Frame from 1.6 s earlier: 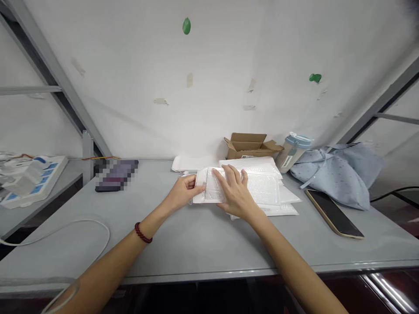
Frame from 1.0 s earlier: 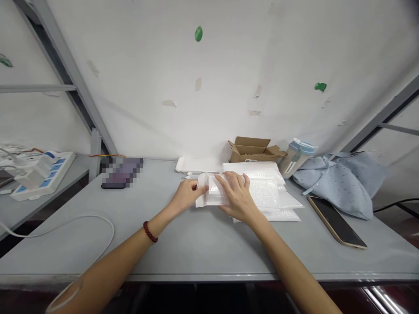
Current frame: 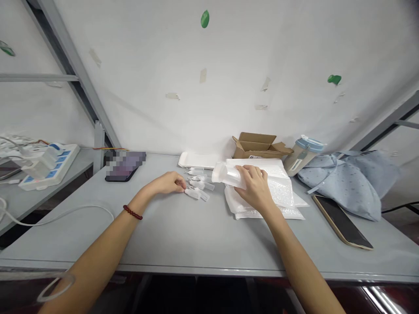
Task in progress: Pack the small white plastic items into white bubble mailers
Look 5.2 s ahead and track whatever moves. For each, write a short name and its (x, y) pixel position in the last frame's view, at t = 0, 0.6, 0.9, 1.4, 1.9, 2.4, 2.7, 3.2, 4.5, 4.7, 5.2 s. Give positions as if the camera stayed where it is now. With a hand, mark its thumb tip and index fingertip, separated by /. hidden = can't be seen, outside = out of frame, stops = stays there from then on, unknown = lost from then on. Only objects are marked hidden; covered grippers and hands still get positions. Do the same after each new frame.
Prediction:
white bubble mailer: (252, 181) (251, 183) (251, 184) (242, 188) (249, 181) (249, 182) (248, 184) (247, 185) (242, 181) (232, 189) (234, 186)
small white plastic item: (192, 194) (191, 199) (194, 177) (202, 181) hidden hidden hidden hidden hidden hidden hidden
small white plastic item: (203, 195) (203, 195) (203, 195) (203, 195) (203, 195) (198, 197) (198, 185) (193, 175) hidden hidden hidden
left hand: (183, 190)/(185, 192) (180, 194)/(180, 197) (183, 182)/(182, 184) (202, 182)/(201, 187) (190, 192)/(192, 191) (191, 197)/(188, 199) (192, 184)/(188, 188) (190, 175)/(185, 179) (204, 174)/(205, 176) (212, 188)/(212, 186) (207, 176)/(208, 182)
right hand: (239, 183)/(236, 168) (239, 184)/(235, 169) (237, 184)/(234, 170) (229, 190)/(224, 176) (236, 181)/(235, 168) (236, 182)/(235, 169) (236, 183)/(233, 170) (235, 187)/(230, 173) (231, 185)/(232, 167) (223, 197)/(217, 176) (229, 191)/(208, 181)

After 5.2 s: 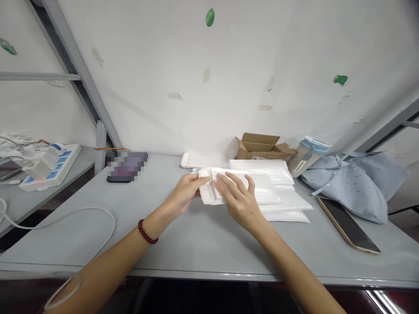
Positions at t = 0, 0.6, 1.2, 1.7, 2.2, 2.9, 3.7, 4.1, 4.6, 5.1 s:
white bubble mailer: (240, 188) (251, 186) (265, 180) (277, 191) (277, 194) (277, 194) (277, 194) (277, 194) (277, 194) hidden
white bubble mailer: (204, 160) (204, 160) (204, 160) (204, 160) (204, 160) (206, 161) (217, 169) (232, 172) (235, 170) (251, 188)
left hand: (211, 177)/(212, 184) (215, 189)/(223, 179) (228, 182)/(227, 188) (254, 188)/(247, 191) (211, 169)/(213, 171) (207, 165)/(207, 171) (212, 184)/(212, 189) (211, 177)/(213, 181) (206, 173)/(206, 175) (221, 190)/(216, 195)
right hand: (233, 193)/(213, 183) (234, 188)/(224, 189) (244, 184)/(242, 179) (250, 176)/(250, 178) (248, 178)/(248, 180) (247, 178)/(248, 181) (240, 179)/(243, 167) (253, 180)/(245, 185) (235, 185)/(233, 172) (227, 199)/(226, 172)

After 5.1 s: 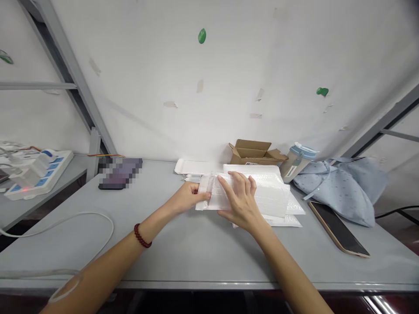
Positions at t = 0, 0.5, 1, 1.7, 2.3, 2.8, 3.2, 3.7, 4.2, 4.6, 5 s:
white bubble mailer: (243, 194) (241, 193) (253, 192) (250, 196) (250, 195) (250, 195) (250, 195) (250, 197) (245, 201) (245, 201) (240, 201)
small white plastic item: (192, 196) (190, 197) (187, 198) (204, 181) hidden hidden hidden hidden hidden hidden hidden
small white plastic item: hidden hidden (202, 187) (202, 187) (202, 187) (204, 187) (200, 172) (208, 181) hidden hidden hidden
left hand: (213, 196)/(209, 202) (208, 188)/(204, 196) (182, 195)/(190, 194) (197, 184)/(198, 181) (190, 184)/(194, 184) (197, 186)/(198, 190) (190, 171)/(189, 174) (198, 179)/(197, 184) (206, 193)/(210, 196) (204, 191)/(212, 196) (209, 194)/(201, 204)
right hand: (220, 205)/(218, 178) (225, 198)/(222, 182) (236, 189)/(237, 174) (229, 197)/(226, 182) (232, 190)/(234, 176) (232, 190)/(233, 177) (231, 191)/(231, 178) (228, 196)/(226, 181) (225, 200)/(220, 185) (226, 200)/(220, 186) (225, 202)/(218, 187)

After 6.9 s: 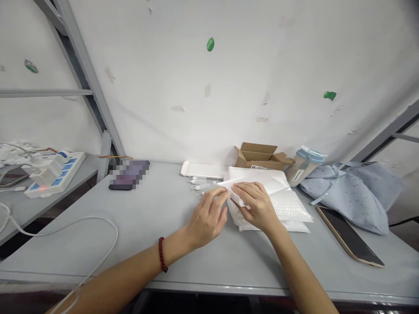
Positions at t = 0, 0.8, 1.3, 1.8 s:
white bubble mailer: (251, 188) (265, 167) (259, 174) (259, 175)
left hand: (224, 209)/(232, 193) (231, 174)/(229, 181) (242, 171)/(234, 175) (209, 170)/(211, 171)
right hand: (242, 199)/(230, 191) (263, 182)/(260, 174) (261, 182)/(264, 178) (262, 185)/(262, 175)

